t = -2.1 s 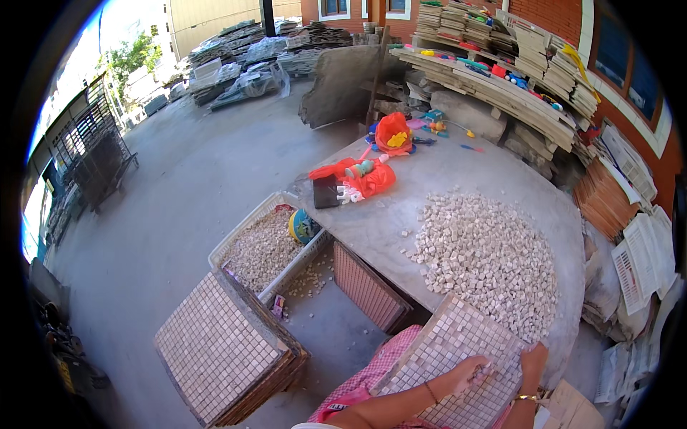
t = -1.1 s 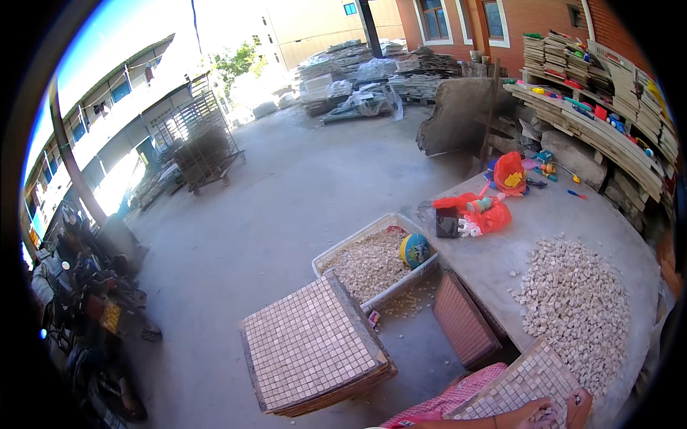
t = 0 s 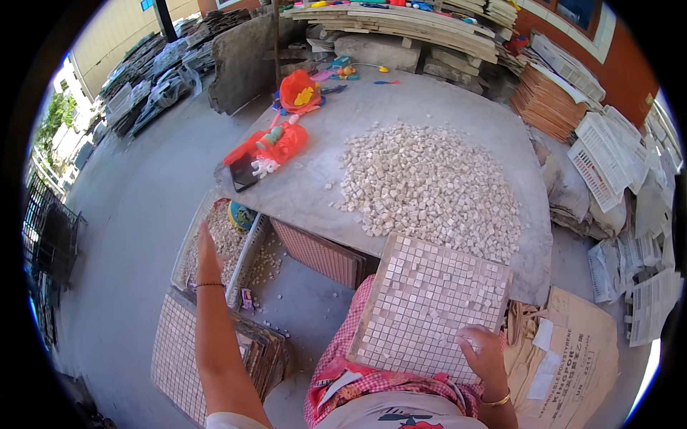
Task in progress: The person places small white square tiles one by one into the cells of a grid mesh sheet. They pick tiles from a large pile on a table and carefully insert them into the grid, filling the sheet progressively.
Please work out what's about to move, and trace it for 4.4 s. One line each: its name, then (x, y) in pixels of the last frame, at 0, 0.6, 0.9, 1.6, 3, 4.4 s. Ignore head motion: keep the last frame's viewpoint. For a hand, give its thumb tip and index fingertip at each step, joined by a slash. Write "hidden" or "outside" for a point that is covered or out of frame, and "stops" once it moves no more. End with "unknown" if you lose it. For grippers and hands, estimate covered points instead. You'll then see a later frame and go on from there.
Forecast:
handful of small white tiles: (470, 342) (477, 350) (495, 306) (488, 318) (492, 280) (479, 274)
few small white tiles: hidden hidden hidden (456, 297) (459, 267) (454, 290)
left hand: (204, 225)/(210, 229) (374, 367)/(378, 360) (377, 366)/(377, 356) (456, 300)/(461, 292) (459, 269)/(458, 264) (460, 289)/(461, 285)
right hand: (458, 342)/(459, 336) (471, 346)/(471, 343) (490, 305)/(494, 300) (482, 317)/(483, 309) (491, 283)/(490, 280) (478, 282)/(478, 278)

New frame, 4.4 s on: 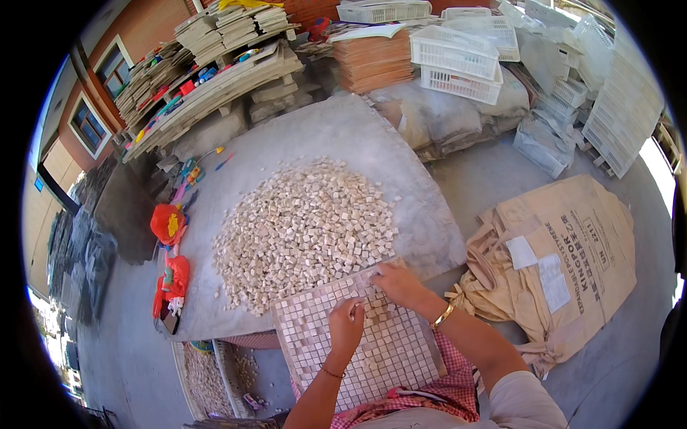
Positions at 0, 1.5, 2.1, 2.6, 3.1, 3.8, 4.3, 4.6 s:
handful of small white tiles: (376, 277) (399, 259) (391, 261) (387, 267) (407, 272) (411, 299) (411, 299) (389, 336)
few small white tiles: (355, 310) (331, 363) (333, 365) (324, 370) (322, 373) (374, 374) stops
left hand: (361, 306)/(361, 302) (339, 359)/(341, 355) (340, 359)/(342, 358) (331, 364)/(334, 362) (331, 366)/(334, 364) (373, 369)/(381, 368) (375, 372)/(381, 369) (368, 363)/(379, 363)
right hand: (380, 284)/(378, 280) (396, 266)/(396, 259) (390, 266)/(393, 264) (383, 271)/(386, 267) (403, 280)/(403, 274) (410, 304)/(406, 291) (412, 291)/(405, 291) (384, 343)/(383, 333)

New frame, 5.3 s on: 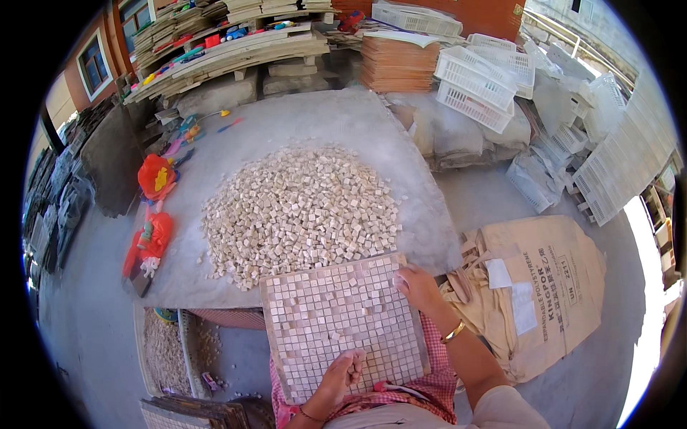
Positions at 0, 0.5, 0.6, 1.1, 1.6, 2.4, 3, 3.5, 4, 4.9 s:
handful of small white tiles: (400, 282) (393, 285) (385, 288) (398, 258) (397, 257) (430, 322) (380, 302) (369, 276) (376, 261) (422, 302)
few small white tiles: (355, 364) (356, 326) (360, 310) hidden hidden hidden (349, 303) (351, 300) (353, 297) hidden
left hand: (351, 355)/(364, 355) (365, 331)/(365, 325) (366, 315)/(363, 307) (368, 307)/(367, 301) (361, 308)/(363, 301) (356, 271)/(359, 262) (352, 304)/(353, 296) (372, 314)/(371, 312) (358, 296)/(352, 294) (362, 268)/(360, 264)
right hand: (396, 287)/(397, 279) (393, 289)/(392, 286) (387, 294)/(384, 288) (399, 262)/(396, 255) (402, 265)/(394, 258) (426, 323)/(425, 315) (381, 303)/(379, 297) (369, 281)/(369, 271) (375, 264)/(375, 261) (416, 301)/(413, 298)

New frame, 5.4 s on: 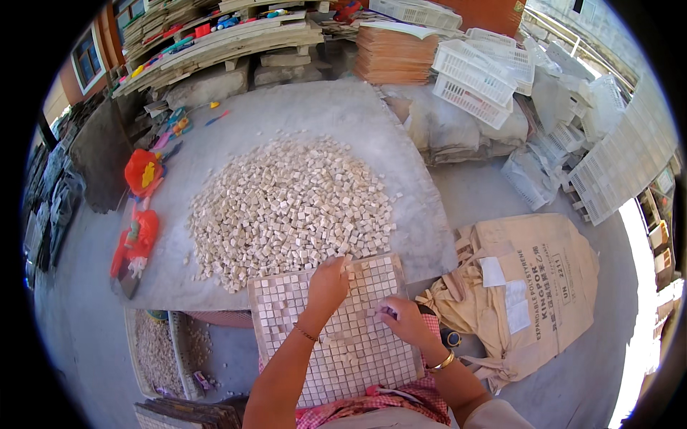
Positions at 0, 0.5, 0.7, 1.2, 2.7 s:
handful of small white tiles: (386, 312) (374, 310) (374, 313) (368, 300) (363, 268)
few small white tiles: hidden (337, 337) (343, 333) hidden (290, 365)
left hand: (343, 274)/(342, 269) (341, 332)/(341, 331) (345, 330)/(344, 327) (355, 302)/(351, 296) (288, 359)/(291, 360)
right hand: (380, 316)/(379, 309) (373, 316)/(373, 310) (372, 317)/(372, 310) (367, 304)/(367, 299) (356, 270)/(360, 268)

